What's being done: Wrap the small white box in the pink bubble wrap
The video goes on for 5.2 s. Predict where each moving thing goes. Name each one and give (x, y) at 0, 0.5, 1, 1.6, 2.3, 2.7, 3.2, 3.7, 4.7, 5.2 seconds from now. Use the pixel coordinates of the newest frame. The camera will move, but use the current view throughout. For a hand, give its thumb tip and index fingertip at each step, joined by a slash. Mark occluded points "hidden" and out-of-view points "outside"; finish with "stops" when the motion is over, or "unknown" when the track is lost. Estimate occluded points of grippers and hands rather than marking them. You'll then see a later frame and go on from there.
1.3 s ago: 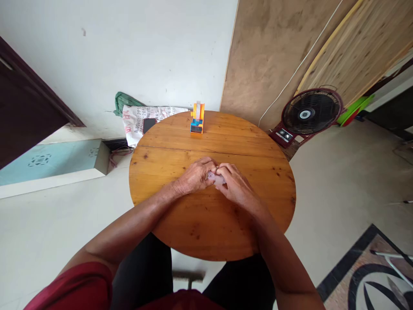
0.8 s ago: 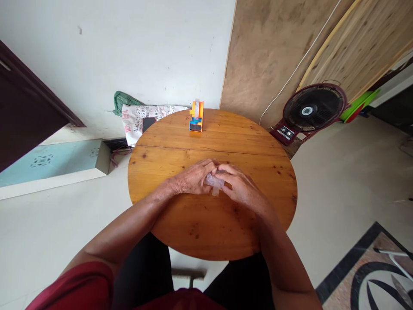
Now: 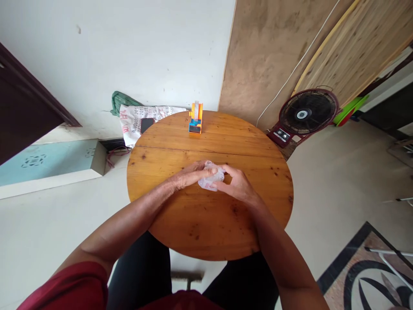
left hand: (216, 170)/(214, 173) (218, 182)/(223, 168) (218, 180)/(219, 171) (218, 186)/(223, 175) (217, 185)/(221, 178) (215, 186)/(222, 177) (218, 184)/(219, 176) (217, 181)/(216, 172) (210, 170)/(217, 169) (208, 166)/(215, 163)
right hand: (213, 183)/(212, 171) (218, 172)/(213, 169) (220, 168)/(218, 166) (225, 165)/(223, 164) (226, 166)/(223, 168) (227, 165)/(224, 168) (225, 166)/(223, 169) (221, 170)/(218, 174) (217, 174)/(209, 172) (213, 175)/(209, 165)

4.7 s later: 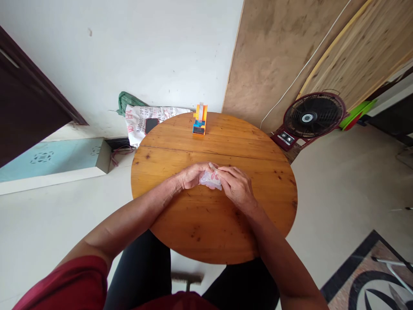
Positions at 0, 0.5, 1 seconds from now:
right hand: (221, 176)/(213, 173) (216, 177)/(213, 167) (227, 173)/(225, 161)

